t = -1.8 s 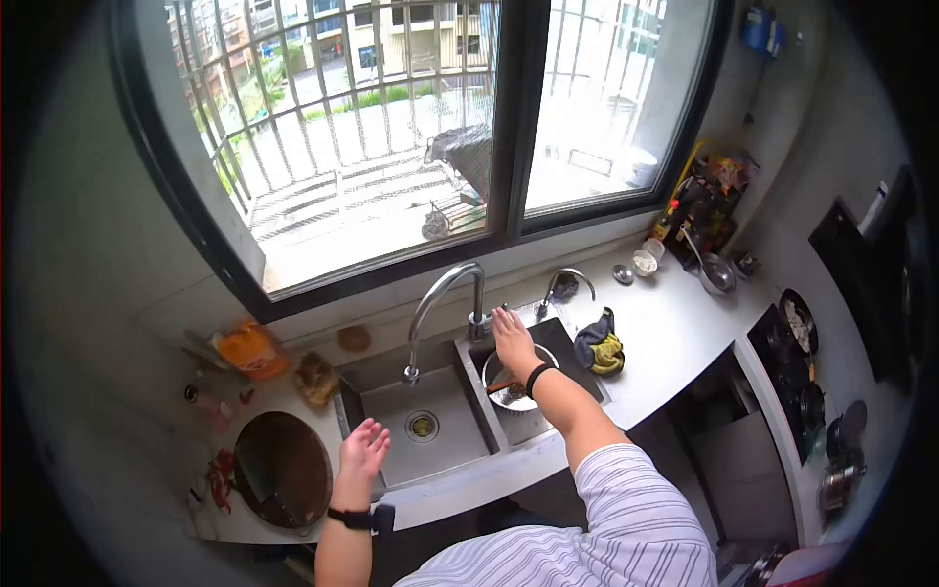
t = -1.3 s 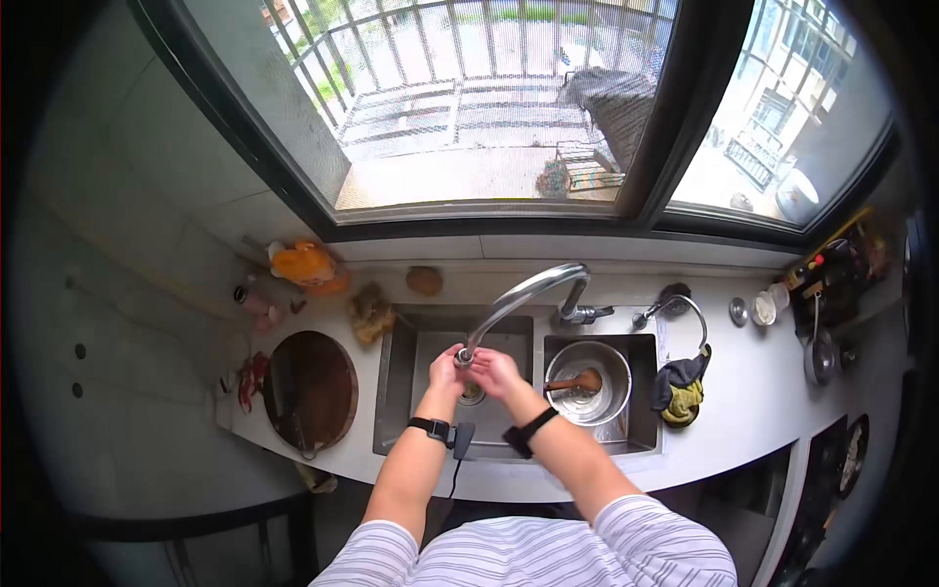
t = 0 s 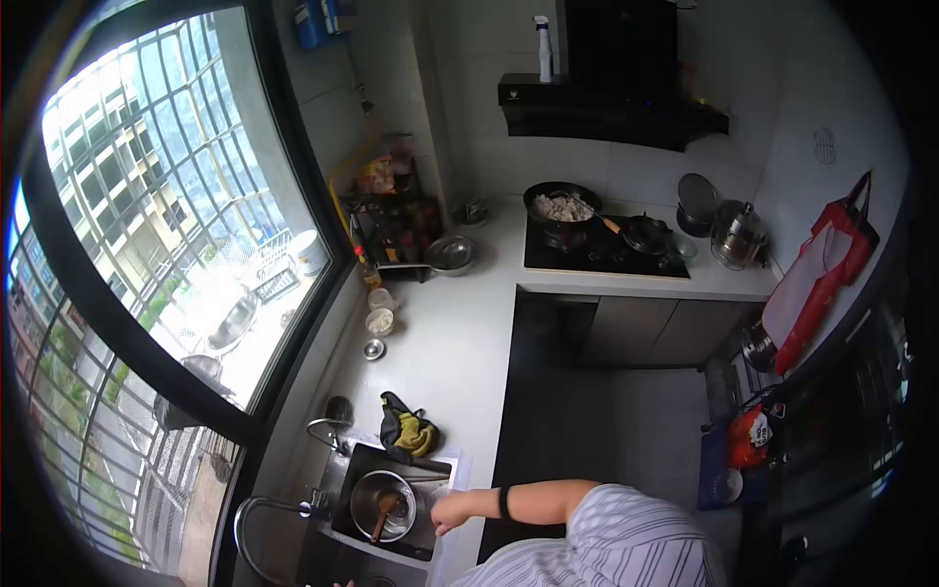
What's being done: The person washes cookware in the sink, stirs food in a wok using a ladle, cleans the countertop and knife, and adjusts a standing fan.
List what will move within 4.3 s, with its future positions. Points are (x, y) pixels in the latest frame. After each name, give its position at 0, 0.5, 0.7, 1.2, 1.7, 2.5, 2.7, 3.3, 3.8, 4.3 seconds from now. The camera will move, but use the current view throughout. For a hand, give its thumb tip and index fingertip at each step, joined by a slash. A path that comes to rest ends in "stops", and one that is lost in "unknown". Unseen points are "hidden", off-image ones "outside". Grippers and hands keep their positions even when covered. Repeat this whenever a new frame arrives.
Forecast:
steel ladle with wooden handle: (594, 214) (594, 214) (594, 214) (587, 204) (582, 199) (599, 204) (608, 193) (600, 213) (597, 194) (584, 201)

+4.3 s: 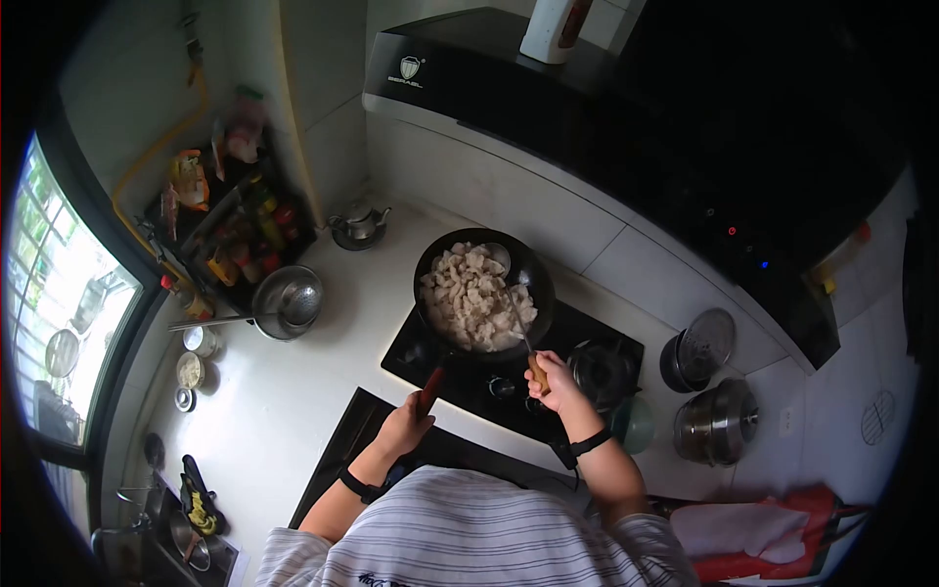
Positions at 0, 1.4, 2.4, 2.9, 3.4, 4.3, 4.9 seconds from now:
steel ladle with wooden handle: (518, 320) (547, 329) (570, 376) (559, 351) (536, 344) (516, 381) (531, 294)
black wok with red handle: (483, 295) (486, 295) (488, 296) (493, 293) (501, 300) (489, 294) (492, 296)
right hand: (539, 354)/(537, 354) (564, 400)/(573, 384) (626, 436)/(626, 415) (575, 417)/(584, 401) (529, 378)/(529, 376) (543, 447)/(549, 430) (536, 353)/(545, 341)

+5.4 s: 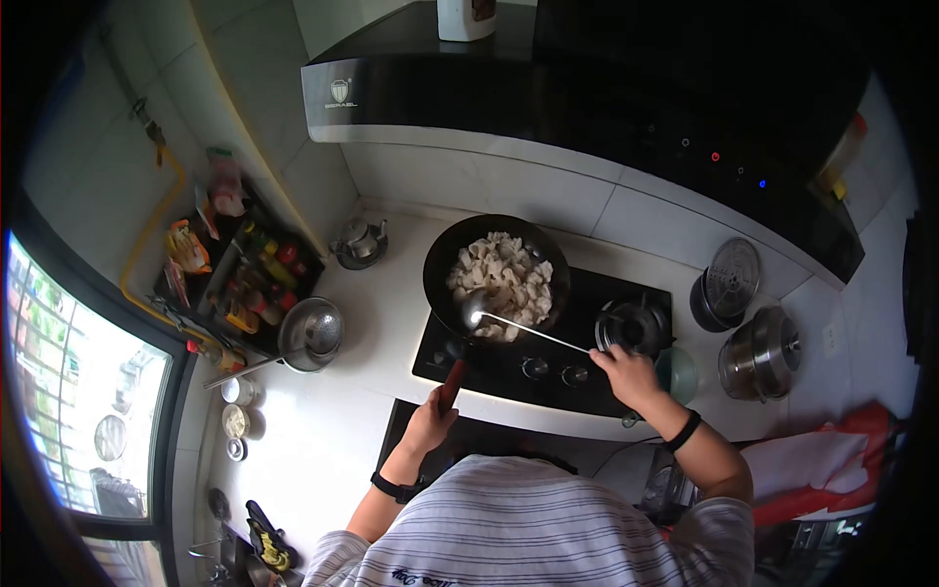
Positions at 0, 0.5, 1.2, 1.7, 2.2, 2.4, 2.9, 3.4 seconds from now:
steel ladle with wooden handle: (533, 332) (573, 325) (583, 335) (544, 318) (539, 333) (548, 324) (548, 368) (549, 341)
left hand: (455, 412)/(442, 390) (458, 412)/(444, 395) (458, 414)/(443, 395) (458, 415)/(443, 396) (444, 405)/(432, 390) (417, 388)/(411, 378) (457, 408)/(447, 395) (459, 413)/(451, 401)
right hand: (612, 367)/(595, 353) (621, 386)/(624, 365) (633, 400)/(633, 382) (584, 384)/(583, 372) (581, 385)/(575, 378) (595, 376)/(585, 371) (613, 433)/(613, 412) (593, 406)/(596, 389)

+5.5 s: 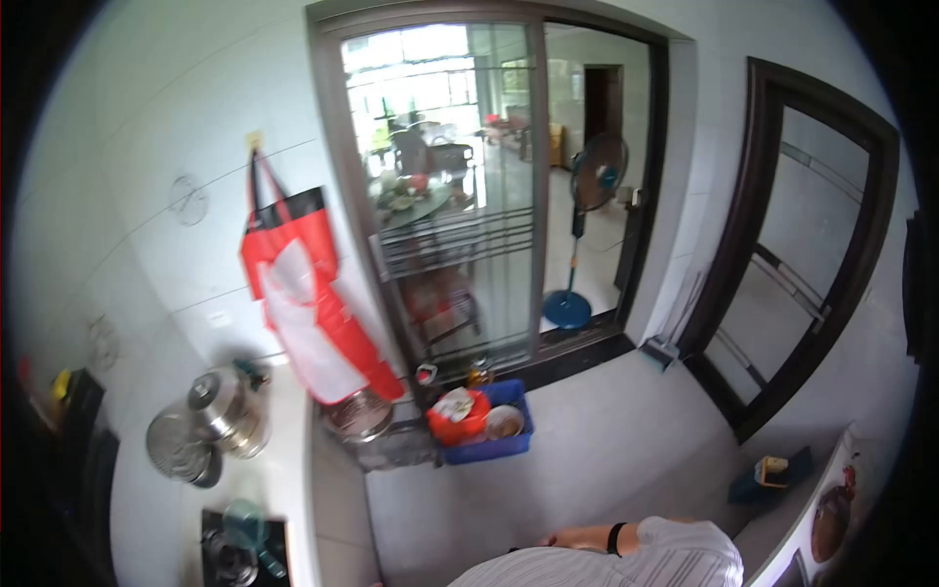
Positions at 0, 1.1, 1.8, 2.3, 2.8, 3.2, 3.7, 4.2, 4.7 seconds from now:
left hand: outside/(373, 584) (574, 278)/(573, 276) (593, 233)/(590, 232) (597, 215)/(595, 215) (592, 228)/(591, 228) stops
right hand: (545, 551)/(542, 553) (674, 296)/(673, 291) (668, 171)/(676, 165) (651, 175)/(656, 167) (653, 178)/(653, 170) (653, 178)/(653, 171) (655, 182)/(656, 176) stops

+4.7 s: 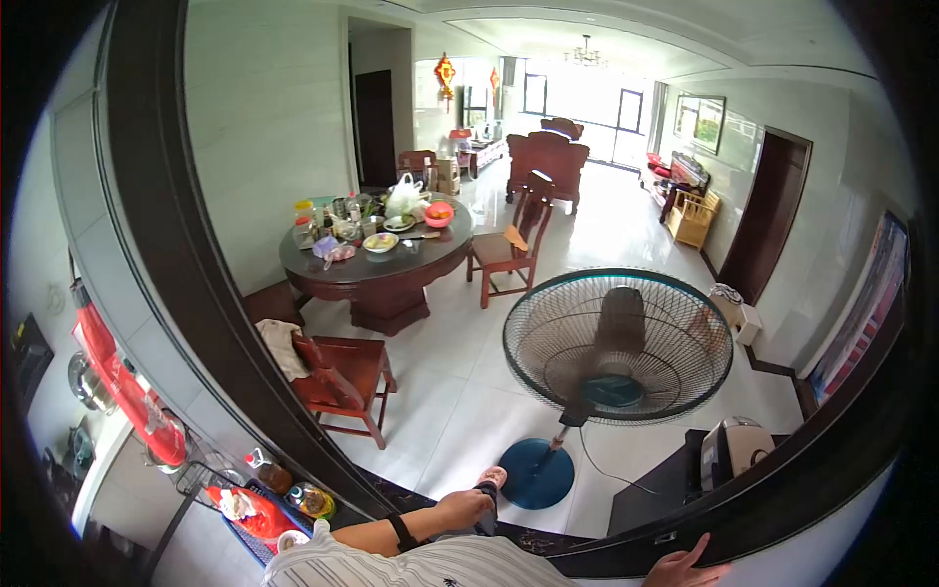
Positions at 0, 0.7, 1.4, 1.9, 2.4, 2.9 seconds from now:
left hand: (484, 512)/(491, 509) (395, 516)/(399, 510) outside/(318, 579) outside outside outside
right hand: (693, 550)/(708, 533) (586, 499)/(596, 481) (424, 504)/(419, 503) (407, 532)/(408, 530) (343, 573)/(345, 569) unknown

